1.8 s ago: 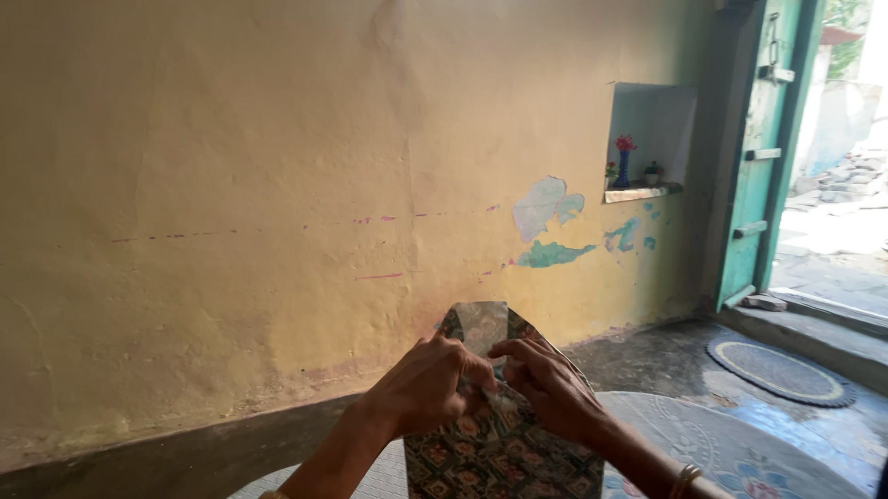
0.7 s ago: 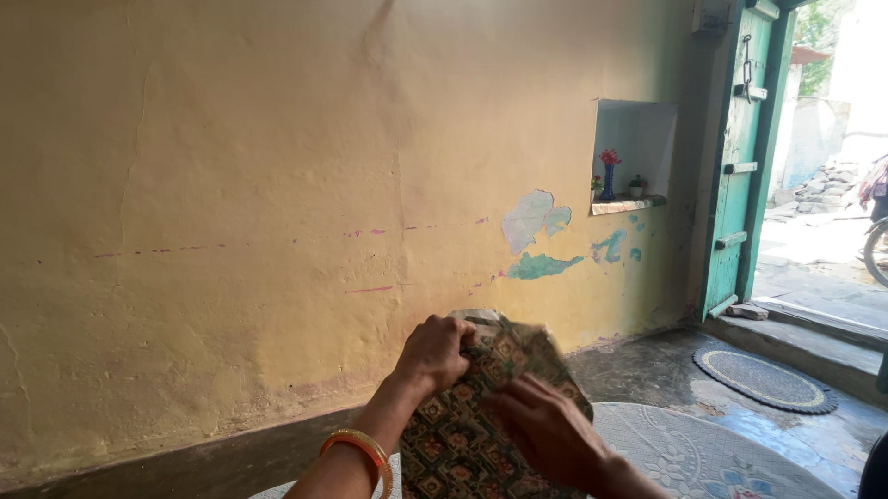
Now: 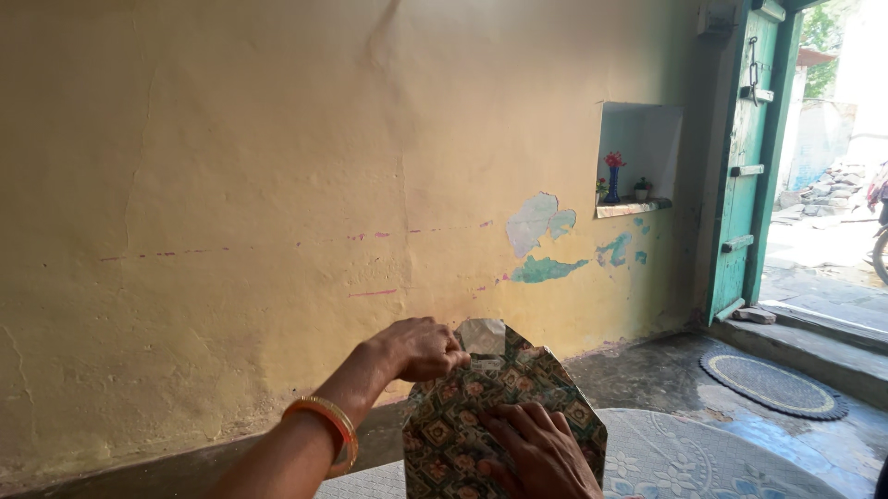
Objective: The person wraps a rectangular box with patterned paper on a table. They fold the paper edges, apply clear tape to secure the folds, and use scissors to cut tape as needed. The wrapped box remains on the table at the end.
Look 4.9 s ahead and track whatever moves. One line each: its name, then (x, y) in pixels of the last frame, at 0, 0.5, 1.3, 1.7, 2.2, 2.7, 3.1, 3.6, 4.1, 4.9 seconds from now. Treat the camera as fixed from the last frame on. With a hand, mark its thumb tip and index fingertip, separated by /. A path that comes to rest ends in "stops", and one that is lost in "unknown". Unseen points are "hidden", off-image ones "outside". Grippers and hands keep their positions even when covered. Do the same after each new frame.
box wrapped in patterned paper: (497, 435) (501, 433) (507, 441) (508, 443) (503, 452) (507, 475) (507, 462) (510, 466) (501, 467) (503, 462)
left hand: (467, 364)/(449, 373) (453, 378)/(441, 368) (440, 407)/(444, 401) (446, 415)/(451, 410) (454, 420)/(450, 426) (456, 408)/(452, 412) (462, 431)/(453, 402) (452, 413)/(442, 395) (434, 396)/(430, 389) (440, 397)/(433, 415)
right hand: (479, 460)/(480, 412) (459, 449)/(467, 406) (460, 437)/(480, 425) (472, 418)/(483, 383) (478, 401)/(480, 377) (463, 403)/(472, 368) (490, 378)/(495, 361) (471, 431)/(466, 419) (462, 430)/(459, 419) (449, 439)/(451, 424)

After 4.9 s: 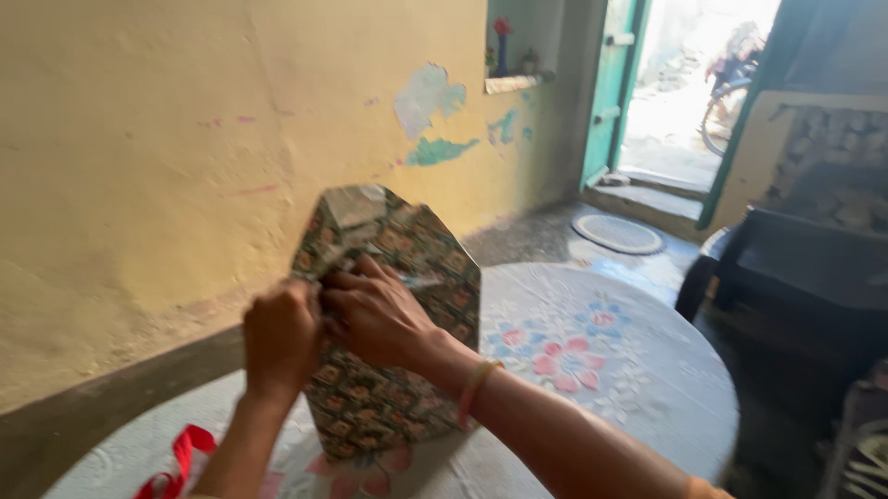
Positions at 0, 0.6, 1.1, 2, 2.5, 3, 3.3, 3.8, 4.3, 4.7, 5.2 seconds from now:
box wrapped in patterned paper: (388, 333) (398, 304) (395, 305) (396, 291) (401, 291) (394, 296) (392, 297) (397, 296) (399, 285) (397, 280) (403, 289)
left hand: (312, 283)/(310, 302) (336, 322)/(346, 298) (330, 325)/(327, 305) (355, 307)/(345, 305) (361, 290)/(360, 297) (357, 296)/(358, 293) (361, 296)/(358, 293) (358, 299)/(356, 295) (364, 275)/(386, 266) (382, 284)/(385, 285) (379, 293)/(367, 298)
right hand: (328, 322)/(330, 308) (333, 297)/(329, 291) (344, 332)/(349, 292) (373, 318)/(371, 297) (437, 255)/(462, 240) (429, 262)/(428, 259) (424, 268)/(415, 259) (423, 239)/(399, 231) (454, 187)/(458, 190) (448, 227)/(468, 192) (444, 258)/(431, 238)

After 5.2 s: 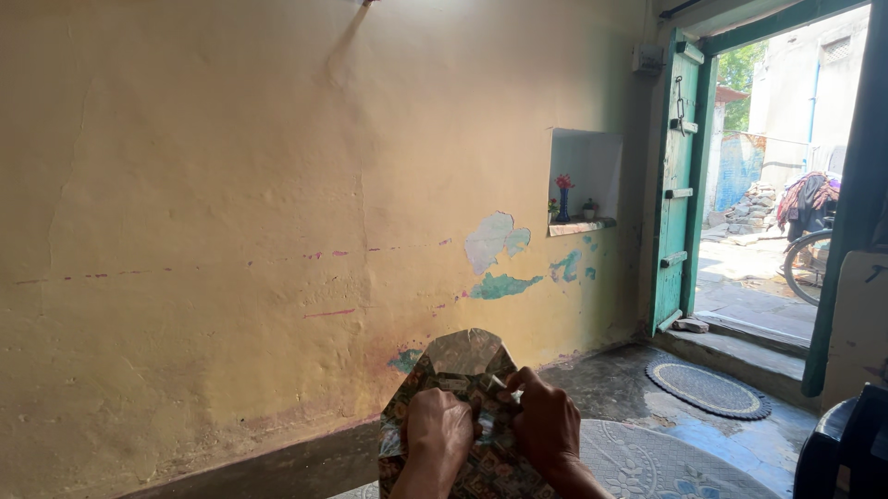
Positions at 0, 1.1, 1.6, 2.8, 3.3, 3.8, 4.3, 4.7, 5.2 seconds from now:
box wrapped in patterned paper: (479, 435) (475, 451) (477, 459) (482, 454) (490, 449) (477, 420) (485, 425) (490, 423) (483, 439)
left hand: (453, 436)/(441, 440) (458, 419)/(486, 392) (473, 425)/(466, 373) (501, 445)/(482, 426) (508, 446)/(485, 441) (478, 412)/(462, 426) (440, 401)/(441, 385) (448, 367)/(437, 366) (409, 421)/(405, 420)
right hand: (523, 407)/(511, 386) (511, 426)/(505, 401) (507, 416)/(511, 420) (522, 414)/(518, 419) (534, 456)/(529, 434) (484, 448)/(484, 419) (464, 449)/(450, 428) (465, 455)/(453, 432) (474, 464)/(454, 431)

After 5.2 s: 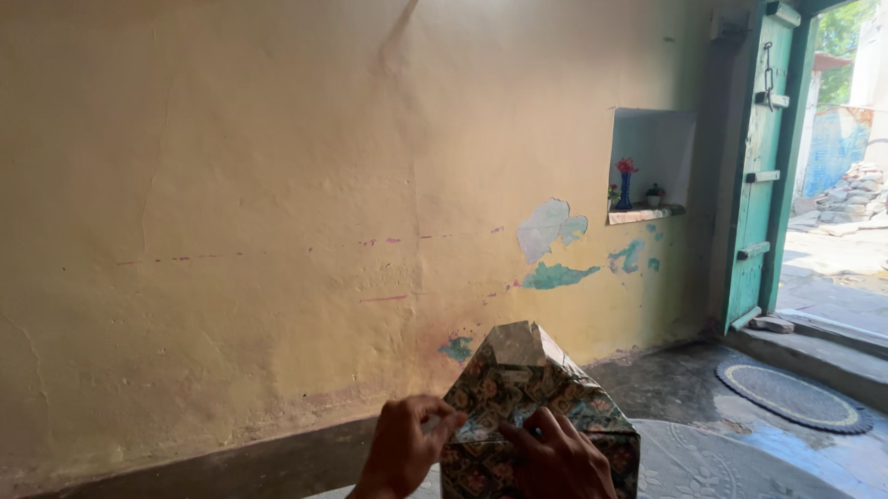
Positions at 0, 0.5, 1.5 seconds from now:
box wrapped in patterned paper: (533, 435) (528, 441) (523, 455)
left hand: (456, 411)/(452, 409) (464, 447)/(458, 422) (461, 443)/(463, 424)
right hand: (522, 460)/(502, 424) (501, 449)/(500, 399) (508, 433)/(502, 421)

